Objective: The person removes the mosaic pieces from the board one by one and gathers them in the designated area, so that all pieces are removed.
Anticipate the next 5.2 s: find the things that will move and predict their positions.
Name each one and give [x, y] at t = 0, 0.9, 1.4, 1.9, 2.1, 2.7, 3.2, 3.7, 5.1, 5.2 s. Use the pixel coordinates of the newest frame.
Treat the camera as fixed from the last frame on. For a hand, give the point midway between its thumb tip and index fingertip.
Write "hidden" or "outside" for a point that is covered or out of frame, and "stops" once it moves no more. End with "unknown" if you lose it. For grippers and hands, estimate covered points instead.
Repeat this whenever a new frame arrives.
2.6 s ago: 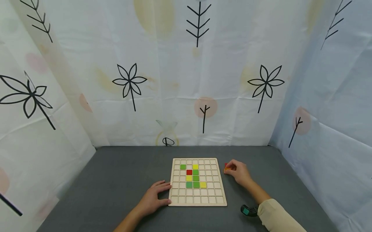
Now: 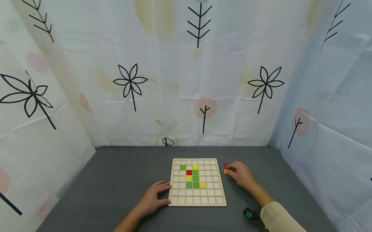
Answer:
yellow square tile: [203, 185] [203, 185] [203, 185] [203, 185] [202, 185] [203, 184] [203, 184] [206, 182] [227, 178] [227, 178]
right hand: [226, 171] [211, 178] [203, 184] [202, 187] [202, 186] [201, 186] [201, 186] [205, 182] [226, 180] [226, 180]

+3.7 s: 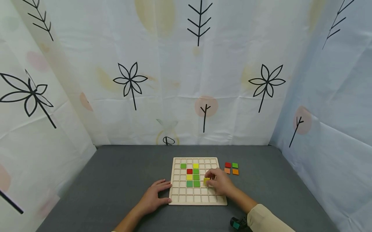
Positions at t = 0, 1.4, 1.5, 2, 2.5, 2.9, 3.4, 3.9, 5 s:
yellow square tile: [206, 181] [228, 177] stops
right hand: [205, 181] [226, 179] [227, 179] [227, 178] [226, 177] [222, 170] [214, 165] [206, 165] [194, 167]

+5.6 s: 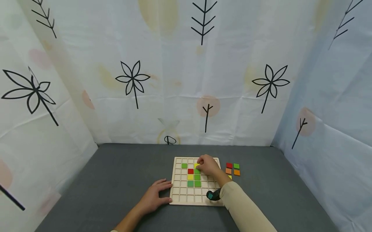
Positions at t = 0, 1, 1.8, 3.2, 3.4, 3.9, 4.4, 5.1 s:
yellow square tile: [197, 166] [197, 165] [205, 165] [228, 171] [232, 173] [237, 176] stops
right hand: [196, 167] [196, 166] [205, 166] [229, 172] [233, 174] [237, 177] stops

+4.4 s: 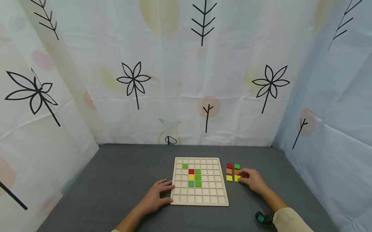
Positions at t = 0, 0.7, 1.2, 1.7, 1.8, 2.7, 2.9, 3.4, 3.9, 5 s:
right hand: [238, 179] [237, 179] [234, 175] [225, 167] [223, 166] [206, 170] [203, 171] [197, 172] stops

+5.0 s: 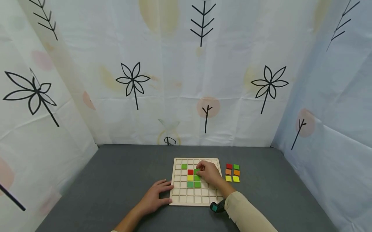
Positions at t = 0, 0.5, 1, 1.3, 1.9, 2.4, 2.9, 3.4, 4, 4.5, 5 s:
green square tile: [197, 171] [197, 171] [201, 167] [206, 165] [213, 162] [218, 161] [223, 159] [227, 160] stops
right hand: [195, 172] [195, 172] [200, 168] [205, 166] [213, 163] [218, 161] [223, 160] [227, 160] [229, 161] [226, 159] [219, 162]

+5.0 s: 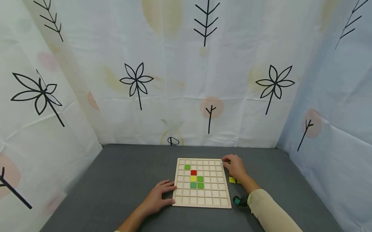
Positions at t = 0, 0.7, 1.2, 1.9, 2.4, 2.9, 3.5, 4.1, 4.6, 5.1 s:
green square tile: [200, 179] [200, 179] [200, 179] [200, 179] [200, 179] [200, 179] [199, 178] [200, 179] [204, 174] [212, 168]
right hand: [222, 163] [215, 170] [206, 175] [200, 179] [199, 181] [199, 180] [198, 180] [198, 180] [203, 174] [212, 169]

